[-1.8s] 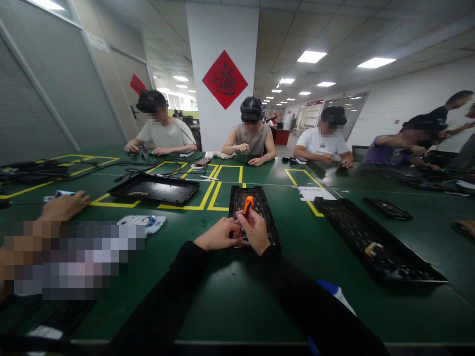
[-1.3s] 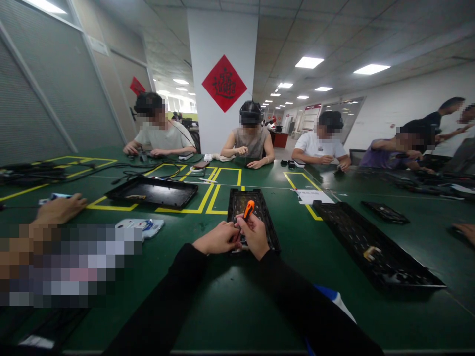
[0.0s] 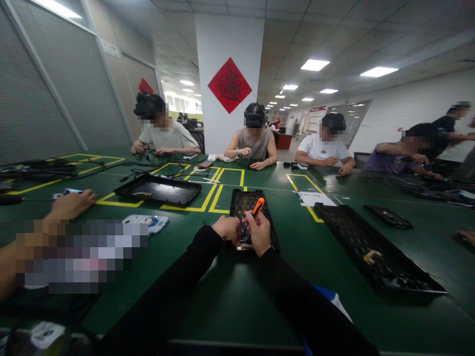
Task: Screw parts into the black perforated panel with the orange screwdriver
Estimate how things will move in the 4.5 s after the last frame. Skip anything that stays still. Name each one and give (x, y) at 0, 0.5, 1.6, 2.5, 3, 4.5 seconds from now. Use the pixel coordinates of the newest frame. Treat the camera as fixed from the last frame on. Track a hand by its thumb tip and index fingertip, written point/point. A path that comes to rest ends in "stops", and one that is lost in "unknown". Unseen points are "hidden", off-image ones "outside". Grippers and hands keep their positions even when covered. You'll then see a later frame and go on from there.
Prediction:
orange and black screwdriver: (256, 209) (258, 208) (258, 209) (248, 211) stops
left hand: (234, 242)/(237, 240) (237, 237)/(238, 239) (237, 240)/(238, 239) (237, 242)/(238, 238) (239, 242)/(236, 239) (241, 235)/(238, 237)
right hand: (249, 214)/(247, 213) (251, 213)/(247, 213) (251, 214)/(246, 214) (242, 220)/(239, 219) (240, 221)/(238, 217) (242, 218)/(240, 214)

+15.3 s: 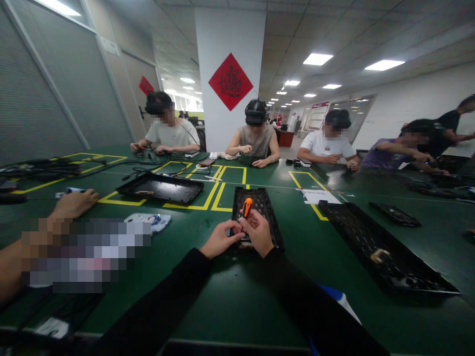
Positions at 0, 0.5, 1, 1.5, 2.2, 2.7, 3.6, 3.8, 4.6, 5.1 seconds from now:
left hand: (244, 235)/(242, 233) (244, 235)/(242, 234) (236, 208)/(235, 201) (234, 214)/(238, 206) stops

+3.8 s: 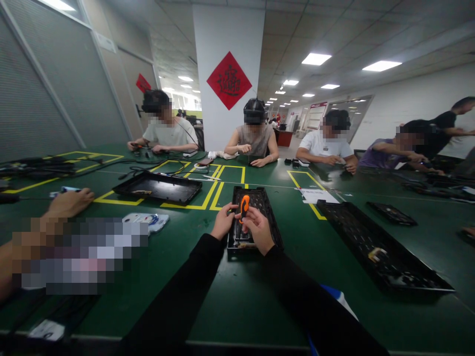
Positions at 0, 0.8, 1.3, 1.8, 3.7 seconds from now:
left hand: (233, 215)/(238, 207) (233, 214)/(238, 208) (233, 215)/(238, 208) (234, 215)/(239, 208) (237, 232)/(238, 231)

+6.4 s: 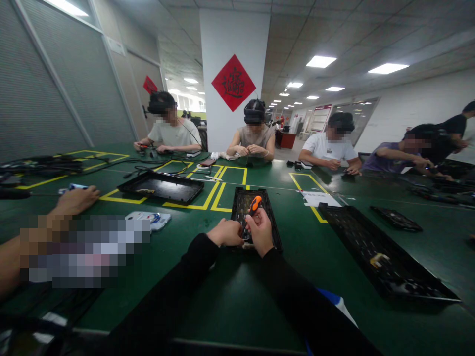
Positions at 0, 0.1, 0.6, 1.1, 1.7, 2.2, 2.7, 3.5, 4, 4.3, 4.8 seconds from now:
left hand: (243, 243)/(238, 241) (240, 244)/(238, 241) (240, 247)/(240, 240) (234, 221)/(239, 216) (236, 220)/(240, 219) (236, 220)/(240, 219) (244, 236)/(247, 237) (246, 237)/(244, 237) (246, 239)/(243, 238) stops

